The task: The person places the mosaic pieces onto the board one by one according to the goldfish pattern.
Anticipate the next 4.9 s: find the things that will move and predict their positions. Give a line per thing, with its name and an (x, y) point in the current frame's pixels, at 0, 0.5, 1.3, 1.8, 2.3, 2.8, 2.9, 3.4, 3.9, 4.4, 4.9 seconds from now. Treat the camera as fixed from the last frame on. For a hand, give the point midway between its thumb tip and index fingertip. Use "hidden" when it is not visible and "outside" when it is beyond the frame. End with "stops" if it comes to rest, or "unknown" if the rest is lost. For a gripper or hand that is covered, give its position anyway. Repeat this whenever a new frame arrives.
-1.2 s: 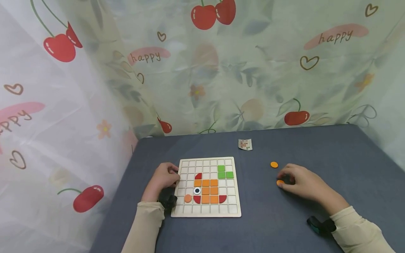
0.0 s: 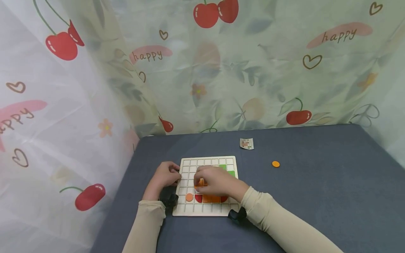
round orange mosaic piece: (198, 187) (183, 187) stops
round orange mosaic piece: (276, 164) (276, 164) (276, 164) (276, 164) (276, 164) (276, 164) (276, 164) (275, 165) (241, 162) (204, 169) (187, 173)
right hand: (198, 185) (182, 187) (183, 190) (186, 191) (213, 177) (264, 164) (267, 165) (269, 165) (239, 162) (203, 170) (187, 175)

